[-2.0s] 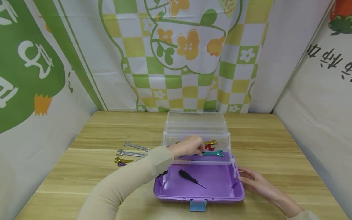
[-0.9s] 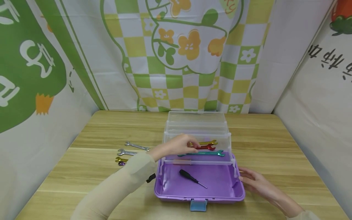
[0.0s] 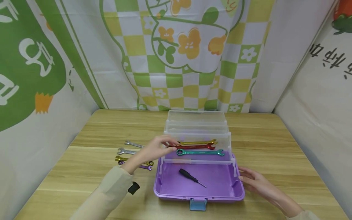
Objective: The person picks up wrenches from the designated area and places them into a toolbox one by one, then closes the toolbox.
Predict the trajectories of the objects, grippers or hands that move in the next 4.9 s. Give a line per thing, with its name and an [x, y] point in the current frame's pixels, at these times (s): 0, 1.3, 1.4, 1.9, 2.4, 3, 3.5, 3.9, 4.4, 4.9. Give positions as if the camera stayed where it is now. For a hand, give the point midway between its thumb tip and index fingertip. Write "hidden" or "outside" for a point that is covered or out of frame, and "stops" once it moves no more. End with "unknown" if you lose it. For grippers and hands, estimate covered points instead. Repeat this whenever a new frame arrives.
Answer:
left hand: [173, 146] [146, 158] [145, 159] [141, 164] [137, 164] [137, 165] [137, 166] [137, 166] [136, 164] [137, 162]

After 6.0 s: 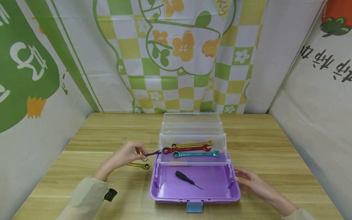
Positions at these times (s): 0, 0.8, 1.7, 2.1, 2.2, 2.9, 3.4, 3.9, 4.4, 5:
purple ratchet wrench: [144, 155] [165, 150] [182, 152] [184, 155] [185, 156] [185, 159] stops
left hand: [143, 156] [162, 150] [181, 152] [183, 155] [184, 156] [186, 158] [187, 158] stops

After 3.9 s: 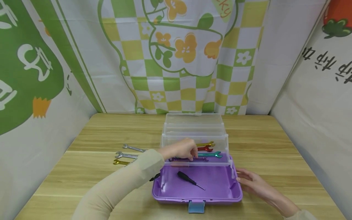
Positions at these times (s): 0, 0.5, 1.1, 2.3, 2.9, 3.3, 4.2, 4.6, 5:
gold ratchet wrench: [127, 163] [127, 163] [127, 163] [127, 163] [127, 163] [127, 163] [127, 163] [134, 160] [135, 160]
left hand: [189, 158] [190, 158] [190, 157] [170, 152] [153, 155] [146, 159] [136, 162] stops

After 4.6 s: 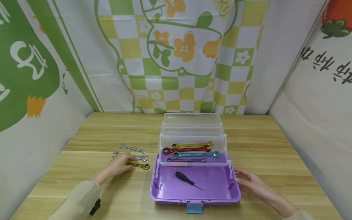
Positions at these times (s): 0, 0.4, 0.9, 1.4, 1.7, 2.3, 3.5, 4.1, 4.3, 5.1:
gold ratchet wrench: [131, 164] [132, 163] [132, 163] [132, 164] [131, 164] [132, 165] [132, 155] [138, 146] [141, 143] [161, 131]
left hand: [133, 163] [133, 162] [133, 163] [132, 164] [132, 164] [131, 165] [130, 156] [136, 147] [139, 144] [157, 132]

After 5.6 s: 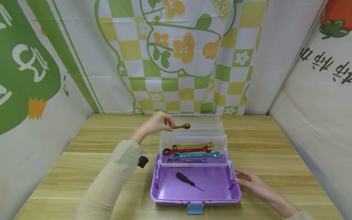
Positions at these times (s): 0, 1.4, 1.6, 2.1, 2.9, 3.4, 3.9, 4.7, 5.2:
gold ratchet wrench: [173, 127] [191, 129] [191, 131] [191, 133] stops
left hand: [170, 128] [189, 130] [189, 131] [189, 133] [189, 132] [190, 128] [185, 127] [161, 132] [147, 139]

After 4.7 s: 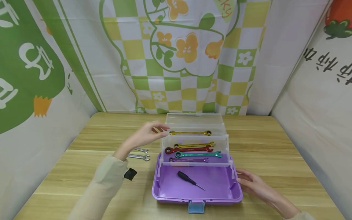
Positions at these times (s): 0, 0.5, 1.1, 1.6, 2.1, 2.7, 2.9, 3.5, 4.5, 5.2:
left hand: [164, 131] [149, 137] [139, 147] [135, 152] [135, 154] stops

